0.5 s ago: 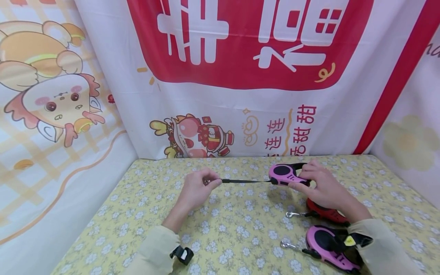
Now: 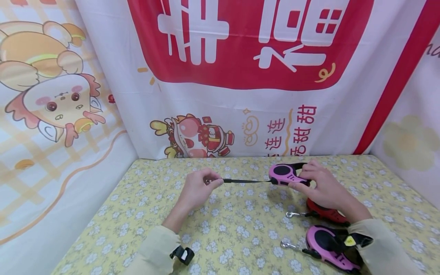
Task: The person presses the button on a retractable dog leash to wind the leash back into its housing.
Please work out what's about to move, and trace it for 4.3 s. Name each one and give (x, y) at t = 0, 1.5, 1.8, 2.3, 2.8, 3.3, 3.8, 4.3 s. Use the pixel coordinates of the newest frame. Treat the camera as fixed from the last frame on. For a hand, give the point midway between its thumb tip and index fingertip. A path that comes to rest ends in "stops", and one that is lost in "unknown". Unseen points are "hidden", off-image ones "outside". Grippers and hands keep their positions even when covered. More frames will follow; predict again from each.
pink retractable dog leash: (289, 175) (285, 175) (285, 175) (285, 175) (284, 174) (281, 174) (278, 175) (276, 175)
left hand: (219, 180) (222, 181) (223, 182) (224, 183) (228, 183) (231, 183) (236, 184) (236, 183)

